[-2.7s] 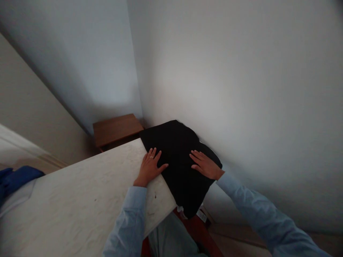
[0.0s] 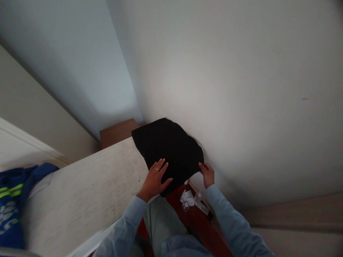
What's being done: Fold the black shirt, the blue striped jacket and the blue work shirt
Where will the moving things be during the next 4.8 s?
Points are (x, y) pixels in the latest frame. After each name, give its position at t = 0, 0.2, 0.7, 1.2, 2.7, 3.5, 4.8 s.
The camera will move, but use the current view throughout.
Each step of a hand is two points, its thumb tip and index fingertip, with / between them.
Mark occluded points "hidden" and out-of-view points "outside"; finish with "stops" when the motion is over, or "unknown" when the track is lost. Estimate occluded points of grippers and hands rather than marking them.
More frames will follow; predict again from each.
black shirt: (170, 151) (171, 151) (169, 151) (169, 151) (161, 156) (136, 173) (136, 173)
blue work shirt with reflective stripe: (12, 200) (12, 200) (12, 200) (12, 200) (12, 200) (12, 200) outside
left hand: (171, 179)/(168, 163) (170, 177)/(168, 164) (168, 174)/(166, 165) (167, 172)/(165, 165) (171, 185)/(166, 170) (169, 195)/(167, 179) outside
right hand: (200, 163)/(199, 163) (206, 161)/(205, 162) (200, 160)/(202, 158) (205, 157)/(205, 158) (172, 148)/(173, 141) (138, 194)/(136, 190) (103, 234)/(99, 233)

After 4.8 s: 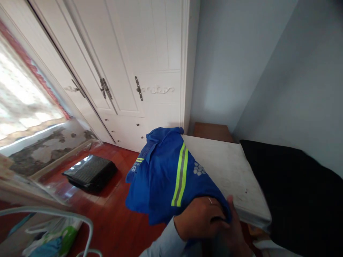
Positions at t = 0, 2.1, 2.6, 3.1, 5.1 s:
blue work shirt with reflective stripe: (177, 182) (204, 203) (222, 215) hidden (217, 184)
left hand: (232, 231)/(227, 227) (175, 195)/(158, 179) (160, 183)/(165, 175) unknown

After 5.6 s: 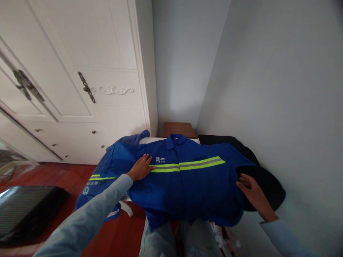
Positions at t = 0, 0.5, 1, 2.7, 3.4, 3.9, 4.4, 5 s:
blue work shirt with reflective stripe: (183, 181) (184, 180) (185, 184) (185, 188) (179, 195) (180, 192) (183, 184) (182, 183)
left hand: (154, 167)/(152, 158) (153, 167)/(151, 157) (152, 166)/(150, 157) (137, 212)/(137, 209) (115, 204)/(117, 204) (165, 164)/(164, 156) (169, 165)/(166, 157) (168, 165)/(166, 158)
right hand: (237, 181)/(240, 175) (235, 210)/(237, 207) (256, 214)/(251, 213) (165, 157)/(166, 150) unknown

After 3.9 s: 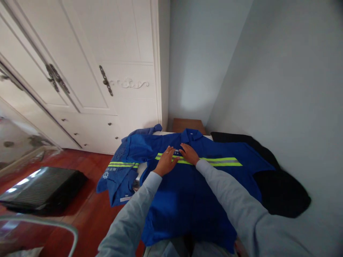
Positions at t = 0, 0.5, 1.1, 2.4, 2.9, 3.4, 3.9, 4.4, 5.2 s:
blue work shirt with reflective stripe: (192, 186) (194, 179) (193, 178) (192, 177) (192, 177) (192, 180) stops
right hand: (180, 150)/(180, 145) (201, 138)/(198, 130) (199, 143)/(196, 141) (195, 138)/(198, 133) (194, 140)/(198, 136) (195, 141)/(199, 137) (192, 136)/(195, 131) (191, 136)/(194, 133) (183, 168)/(180, 158)

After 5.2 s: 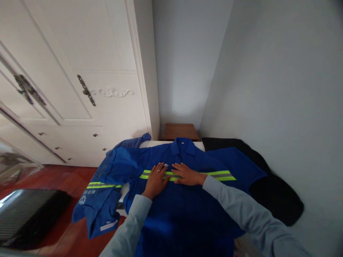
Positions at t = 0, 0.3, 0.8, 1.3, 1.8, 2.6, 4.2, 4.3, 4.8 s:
left hand: (169, 176)/(167, 167) (169, 175)/(167, 166) (169, 175)/(166, 166) (168, 174)/(166, 166) (168, 174)/(166, 166) (218, 162)/(212, 152) (237, 183)/(230, 168) stops
right hand: (173, 182)/(170, 170) (209, 181)/(205, 169) (244, 156)/(249, 153) unknown

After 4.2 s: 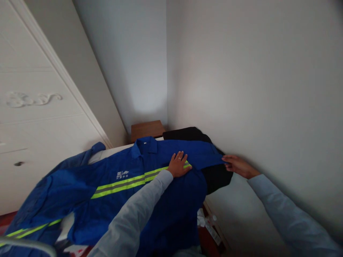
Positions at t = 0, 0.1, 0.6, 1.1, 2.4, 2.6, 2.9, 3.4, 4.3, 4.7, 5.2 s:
blue work shirt with reflective stripe: (147, 196) (148, 196) (147, 196) (145, 198) (149, 193) (149, 193) (150, 194) (151, 197) (155, 197) (149, 203) (149, 203)
right hand: (220, 160)/(222, 159) (222, 158)/(222, 157) (209, 145)/(209, 146) (176, 171)/(174, 163) (199, 176)/(195, 175) (199, 177)/(195, 175) (199, 177)/(195, 174) (195, 171)/(192, 167) (186, 187)/(187, 171) (186, 187)/(188, 172) (148, 193)/(147, 180)

